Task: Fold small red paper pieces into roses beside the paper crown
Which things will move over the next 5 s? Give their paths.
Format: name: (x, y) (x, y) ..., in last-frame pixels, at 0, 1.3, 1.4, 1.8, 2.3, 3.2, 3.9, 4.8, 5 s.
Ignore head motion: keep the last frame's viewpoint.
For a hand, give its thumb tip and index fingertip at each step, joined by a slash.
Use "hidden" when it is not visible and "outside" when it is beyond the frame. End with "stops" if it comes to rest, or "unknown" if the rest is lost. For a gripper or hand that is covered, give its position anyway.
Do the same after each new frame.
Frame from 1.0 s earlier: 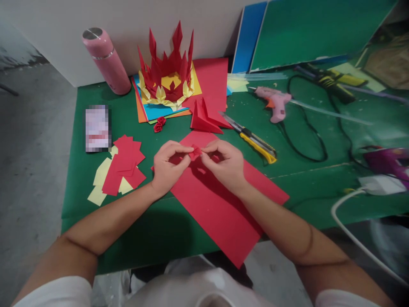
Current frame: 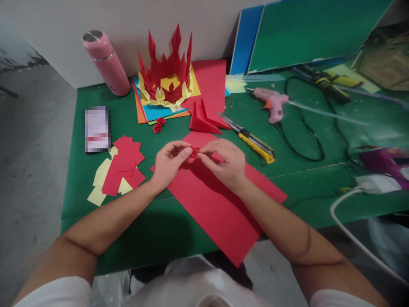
left hand: (194, 147)/(189, 146) (194, 151)/(200, 162) (194, 150)/(202, 159) (191, 147)/(190, 147) (199, 156)/(195, 147) (198, 155)/(198, 149) (197, 151)/(194, 151) (198, 152)/(197, 158) (197, 152)/(196, 165)
right hand: (199, 152)/(199, 156) (196, 163)/(194, 168) (196, 162)/(194, 166) (199, 154)/(198, 159) (202, 149)/(200, 151) (204, 151)/(203, 156) (199, 156)/(199, 161) (199, 158)/(199, 162) (198, 158)/(199, 166)

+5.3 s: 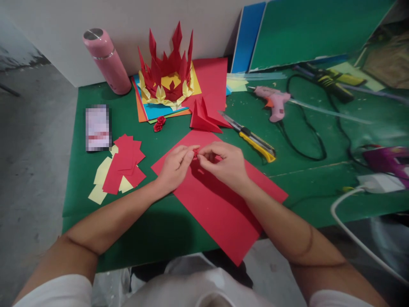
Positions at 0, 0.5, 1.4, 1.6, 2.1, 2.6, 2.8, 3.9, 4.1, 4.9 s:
small red paper rose: (196, 153) (197, 149) (196, 153) (196, 154) (194, 147) (170, 124) (166, 122) (149, 126) stops
folded red paper triangle: (204, 122) (204, 122) (204, 122) (204, 122) (204, 122) (204, 122) (205, 122) (192, 132) (183, 144) (190, 151)
left hand: (196, 151)/(202, 153) (196, 150)/(197, 144) (197, 150)/(196, 148) (198, 151)/(197, 148) (194, 148)/(193, 142) (170, 130)/(165, 126) (168, 129)/(165, 117) (168, 131)/(171, 117) (176, 132)/(176, 118) (190, 145)/(183, 129)
right hand: (200, 155)/(199, 160) (198, 150)/(201, 152) (200, 153)/(200, 160) (199, 155)/(199, 161) (199, 151)/(197, 152) (222, 129)/(216, 129) (218, 131)/(213, 127) (209, 149)/(198, 137) (206, 156)/(190, 150) (199, 153)/(191, 155)

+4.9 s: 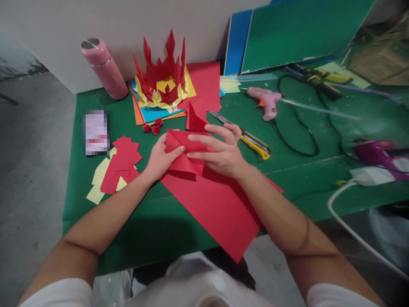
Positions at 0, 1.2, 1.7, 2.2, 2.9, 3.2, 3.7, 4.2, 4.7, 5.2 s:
left hand: (187, 145)/(179, 131) (191, 152)/(193, 151) (196, 157)/(194, 156) (189, 148)/(185, 144) (188, 147)/(177, 152) (187, 147)/(178, 151) (186, 148)/(181, 152) (182, 152)/(181, 155) stops
right hand: (196, 153)/(189, 155) (191, 155)/(197, 154) (193, 150)/(198, 149) (192, 155)/(188, 148) (190, 154)/(190, 152) (191, 153)/(190, 151) (192, 151)/(190, 152) (187, 156)/(188, 154) stops

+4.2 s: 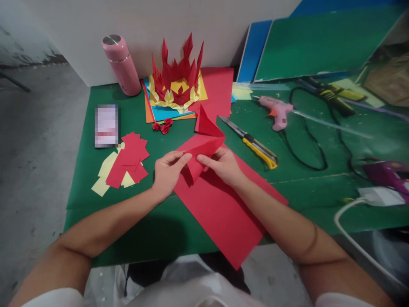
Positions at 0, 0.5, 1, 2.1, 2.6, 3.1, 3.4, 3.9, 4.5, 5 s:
folded red paper triangle: (198, 153) (198, 154) (199, 156) (197, 160) (194, 157) (195, 159) (192, 157) (184, 151) (198, 159) (195, 153)
left hand: (191, 153)/(188, 155) (191, 154)/(188, 155) (194, 154)/(187, 155) (195, 155)/(192, 154) (194, 153)/(183, 148) (194, 157)/(203, 156) (189, 153)/(196, 148) (177, 142)/(181, 138) (196, 159)/(196, 157) (198, 162)/(196, 154)
right hand: (196, 157)/(195, 155) (197, 156)/(197, 155) (197, 158)/(196, 155) (195, 160)/(190, 159) (196, 160)/(202, 172) (199, 157)/(204, 168) (198, 155)/(204, 166) (198, 164)/(204, 173) (203, 155)/(209, 166) (195, 160)/(201, 166)

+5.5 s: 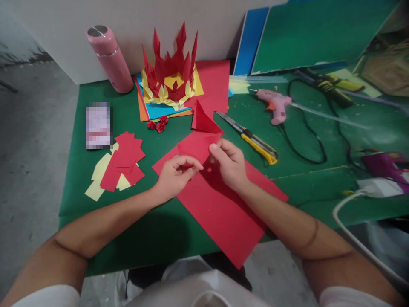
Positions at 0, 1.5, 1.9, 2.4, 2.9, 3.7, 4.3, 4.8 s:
folded red paper triangle: (198, 148) (197, 147) (199, 148) (195, 151) (194, 152) (197, 154) (196, 158) (197, 166)
left hand: (204, 167)/(200, 168) (192, 154)/(182, 136) (197, 159)/(192, 145) (191, 151)/(184, 149) (192, 154)/(186, 150) (198, 158)/(192, 156) (194, 158)/(193, 159) (195, 162)/(195, 164)
right hand: (210, 145)/(213, 159) (215, 139)/(220, 142) (217, 137)/(219, 139) (201, 152)/(202, 146) (201, 153)/(200, 148) (200, 153)/(201, 151) (197, 156)/(197, 155) (198, 159)/(199, 163)

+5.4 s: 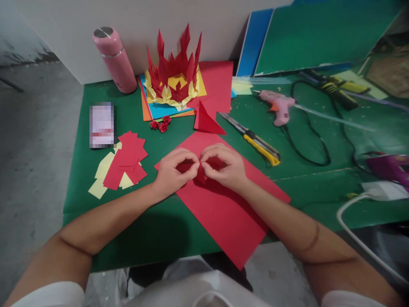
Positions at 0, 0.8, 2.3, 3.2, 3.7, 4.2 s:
folded red paper triangle: (200, 167) (199, 167) (194, 157) (195, 159) (198, 153) (198, 150)
left hand: (197, 163)/(198, 166) (195, 163)/(196, 164) (191, 145)/(184, 149) (195, 151)/(189, 147) (197, 156)/(186, 152) (198, 155)/(190, 149)
right hand: (202, 162)/(202, 164) (200, 162)/(201, 165) (197, 156)/(199, 149) (202, 151)/(201, 148) (197, 163)/(200, 143) (199, 156)/(202, 148)

